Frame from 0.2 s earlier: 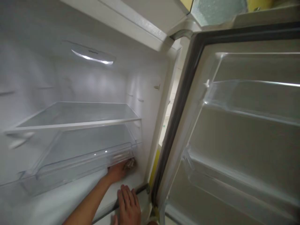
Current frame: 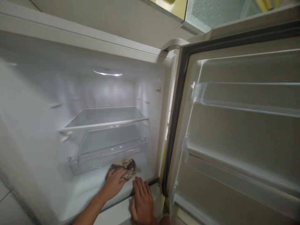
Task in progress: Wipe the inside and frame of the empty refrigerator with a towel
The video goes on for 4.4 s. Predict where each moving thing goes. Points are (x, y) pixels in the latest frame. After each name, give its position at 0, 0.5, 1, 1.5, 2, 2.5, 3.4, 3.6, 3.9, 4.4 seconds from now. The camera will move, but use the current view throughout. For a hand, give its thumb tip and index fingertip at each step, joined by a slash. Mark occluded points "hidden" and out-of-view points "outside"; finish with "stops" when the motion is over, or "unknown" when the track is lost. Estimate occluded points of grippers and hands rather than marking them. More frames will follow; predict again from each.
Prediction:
brown and cream patterned towel: (124, 169) (102, 224) (121, 224) outside outside outside outside outside outside outside
left hand: (127, 177)/(128, 172) (90, 210)/(100, 202) (110, 219)/(111, 204) outside/(96, 213) outside (109, 223)/outside outside outside outside outside
right hand: (134, 199)/(133, 181) (132, 194)/(131, 182) (135, 214)/(134, 194) (142, 201)/(136, 197) (148, 196)/(144, 196) (148, 202)/(142, 196) (138, 221)/(140, 221) (137, 216)/(139, 218) outside/(136, 217) (132, 219)/(132, 222)

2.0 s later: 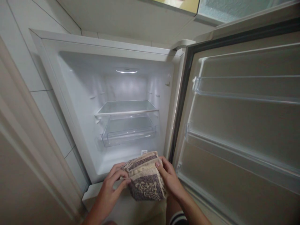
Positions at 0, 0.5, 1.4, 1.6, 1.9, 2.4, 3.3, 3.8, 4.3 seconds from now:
brown and cream patterned towel: (146, 178) (146, 189) (136, 195) (139, 198) (141, 198) (142, 203) (145, 151) (131, 150) (117, 148)
left hand: (129, 177)/(128, 181) (130, 173)/(128, 177) (133, 183)/(129, 183) (134, 186)/(129, 186) (133, 186)/(125, 185) (132, 188)/(127, 186) (116, 178)/(116, 165) (115, 177)/(118, 163) (112, 179)/(116, 167)
right hand: (157, 162)/(153, 164) (156, 166)/(152, 164) (149, 176)/(150, 179) (148, 174)/(149, 178) (146, 178)/(147, 177) (145, 175)/(144, 181) (138, 156)/(140, 148) unknown

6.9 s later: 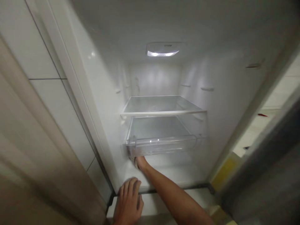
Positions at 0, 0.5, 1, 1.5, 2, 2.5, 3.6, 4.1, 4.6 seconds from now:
brown and cream patterned towel: (134, 155) (136, 169) (153, 154) (172, 153) (156, 157) (137, 162) hidden hidden (133, 159)
right hand: (128, 151)/(126, 148) (136, 178)/(134, 167) (141, 158)/(141, 152) (163, 153)/(163, 148) unknown

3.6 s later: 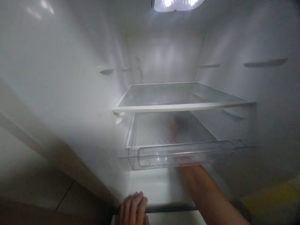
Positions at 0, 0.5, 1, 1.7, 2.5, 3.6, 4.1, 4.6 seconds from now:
brown and cream patterned towel: hidden hidden (136, 167) (127, 189) (123, 197) hidden hidden (144, 157)
left hand: (142, 211)/(146, 199) (141, 211)/(147, 199) (143, 216)/(146, 200) (140, 220)/(143, 210) unknown

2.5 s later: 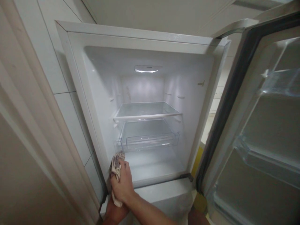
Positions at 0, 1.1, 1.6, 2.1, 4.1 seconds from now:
brown and cream patterned towel: (117, 172) hidden hidden (131, 154) (143, 176)

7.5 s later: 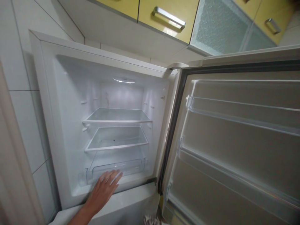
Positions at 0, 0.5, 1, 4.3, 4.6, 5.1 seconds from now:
brown and cream patterned towel: hidden (118, 137) (115, 129) (96, 133) (95, 149) (120, 131)
left hand: (112, 183)/(121, 174) (99, 216)/(108, 190) (101, 202)/(110, 190) (104, 196)/(109, 188) (101, 218)/(108, 188) (101, 197)/(109, 188)

